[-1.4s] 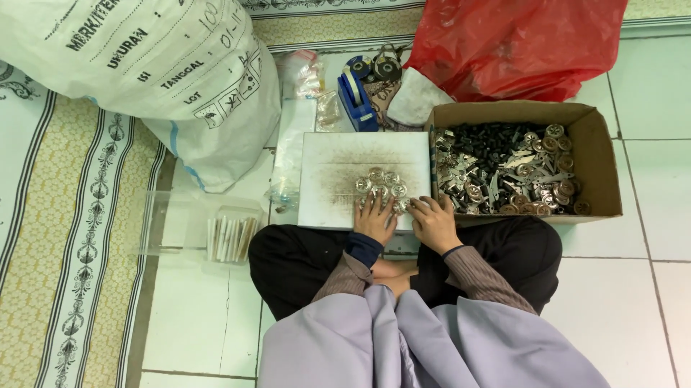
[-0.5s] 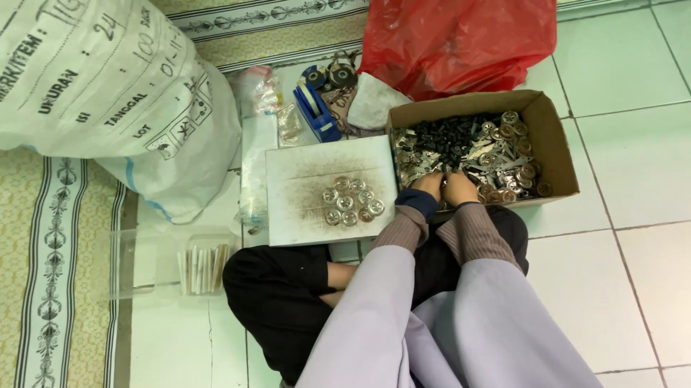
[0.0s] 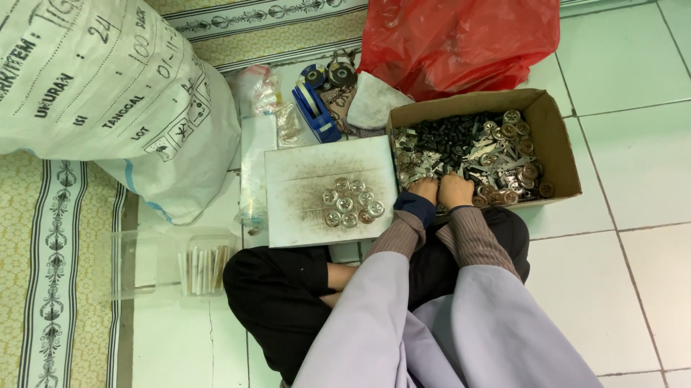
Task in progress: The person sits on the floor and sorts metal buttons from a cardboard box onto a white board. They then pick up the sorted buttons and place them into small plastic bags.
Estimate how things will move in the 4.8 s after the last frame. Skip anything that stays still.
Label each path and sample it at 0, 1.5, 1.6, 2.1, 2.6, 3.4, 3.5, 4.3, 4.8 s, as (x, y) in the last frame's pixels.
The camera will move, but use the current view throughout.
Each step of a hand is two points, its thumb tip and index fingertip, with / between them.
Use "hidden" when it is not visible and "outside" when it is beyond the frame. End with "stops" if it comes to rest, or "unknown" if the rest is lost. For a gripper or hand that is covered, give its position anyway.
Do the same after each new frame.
small clear plastic bag: hidden hidden hidden hidden hidden hidden hidden (260, 195) (232, 214)
left hand: (432, 191)/(436, 184) (342, 221)/(340, 202) (342, 218)/(338, 199) (341, 217)/(332, 196) (257, 216)/(256, 222) (255, 213)/(258, 204) (261, 208)/(251, 209) (261, 211)/(262, 214) (231, 224)/(227, 226)
right hand: (446, 186)/(446, 186) (342, 229)/(341, 202) (340, 221)/(339, 196) (338, 215)/(337, 188) (334, 204)/(339, 182) stops

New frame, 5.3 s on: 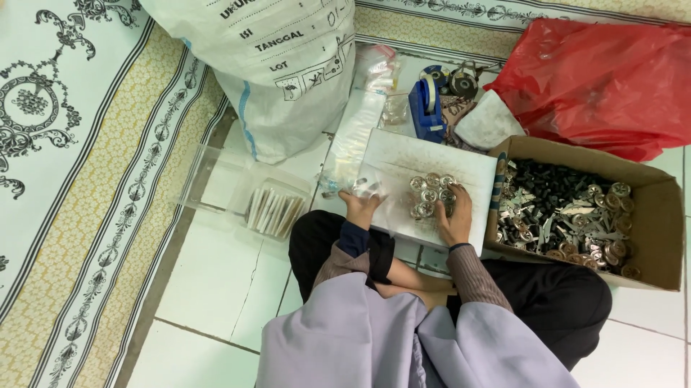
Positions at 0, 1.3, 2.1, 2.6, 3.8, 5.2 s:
small clear plastic bag: (363, 183) (392, 195) (407, 216) (405, 195) (401, 198) (400, 188)
left hand: (384, 191)/(353, 183) (348, 182)/(345, 179) (423, 222)/(410, 204) (404, 205)/(407, 204) (390, 200)/(391, 196) (373, 175)/(375, 174)
right hand: (439, 200)/(449, 185) (451, 203)/(453, 198) (421, 207)/(418, 193) (418, 195)/(423, 196) (438, 196)/(448, 180) (461, 183)/(458, 176)

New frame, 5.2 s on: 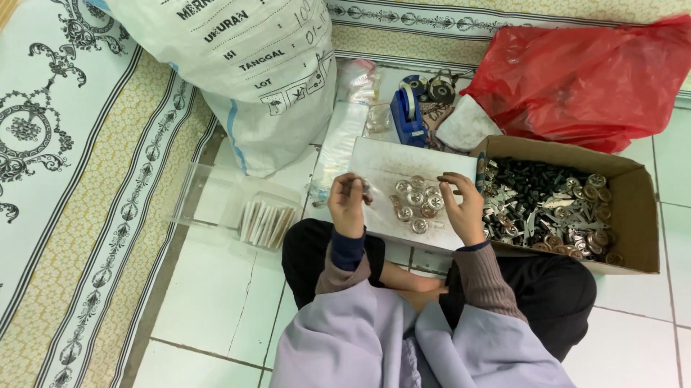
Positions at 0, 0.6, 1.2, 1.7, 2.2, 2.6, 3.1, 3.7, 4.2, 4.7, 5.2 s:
small clear plastic bag: (383, 191) (392, 203) (398, 205) (378, 191) (359, 196) (392, 199) (404, 202) (385, 189) (372, 186) (398, 192) (398, 192)
round metal button: (436, 202) (450, 201) (406, 197) hidden hidden hidden hidden hidden hidden hidden hidden
round metal button: (428, 210) (428, 210) (428, 210) (428, 210) (431, 212) (430, 190) (409, 185) hidden hidden hidden hidden
round metal button: (416, 197) (416, 197) (416, 197) (416, 197) (416, 197) (416, 197) (416, 197) (416, 197) (414, 199) (427, 177) hidden
left hand: (357, 180)/(359, 179) (384, 191)/(383, 194) (388, 191)/(390, 192) (356, 178)/(356, 179) (338, 174)/(337, 176) (383, 185)/(381, 187) (395, 187)/(397, 189) (364, 173)/(366, 174) (352, 170)/(353, 171) (387, 181)/(386, 181) (383, 175)/(384, 175)
right hand: (442, 182)/(439, 177) (438, 203)/(442, 197) (412, 195)/(414, 183) (430, 187)/(433, 179) (430, 223)/(439, 207) (433, 192)/(437, 183) (417, 191)/(420, 176) (439, 181)/(443, 171) (414, 206)/(421, 194) (429, 181)/(438, 171) (416, 175)/(415, 163)

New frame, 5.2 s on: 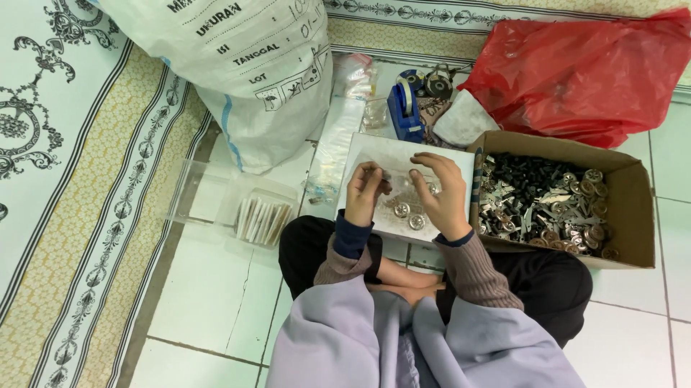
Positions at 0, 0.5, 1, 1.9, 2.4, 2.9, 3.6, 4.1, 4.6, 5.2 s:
small clear plastic bag: (395, 186) (382, 185) (396, 191) (387, 184) (369, 188) (397, 185) (383, 182) (385, 186) (399, 190) (409, 200)
round metal button: (402, 209) (402, 209) (402, 209) (402, 209) (402, 209) (402, 209) (402, 209) (401, 209) (419, 191) (414, 190)
left hand: (379, 170)/(381, 169) (368, 177)/(370, 176) (386, 180)/(388, 178) (370, 171)/(372, 170) (357, 171)/(361, 169) (381, 173)/(383, 172) (361, 163)/(364, 162) (364, 174)/(369, 172) (384, 179)/(387, 178) (397, 183)/(398, 182)
right hand: (413, 169)/(412, 157) (423, 194)/(429, 174) (424, 199)/(436, 189) (430, 155)/(431, 149) (413, 186)/(410, 172) (423, 172)/(425, 168) (425, 158)/(424, 148) (398, 219)/(404, 202) (417, 197)/(423, 188) (413, 186)/(413, 179)

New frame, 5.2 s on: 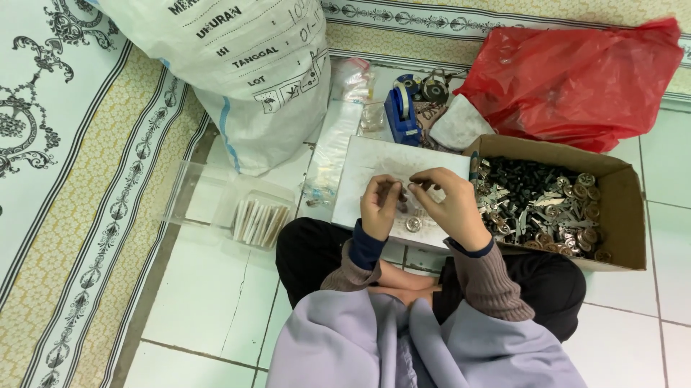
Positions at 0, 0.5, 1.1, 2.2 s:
small clear plastic bag: (407, 199) (396, 192) (402, 194) (358, 195)
left hand: (395, 183)/(396, 183) (376, 176)/(377, 176) (386, 183)/(386, 185) (332, 173)/(334, 173)
right hand: (411, 186)/(411, 179) (409, 220)/(409, 209) (411, 228)/(416, 212) (387, 205)/(387, 192)

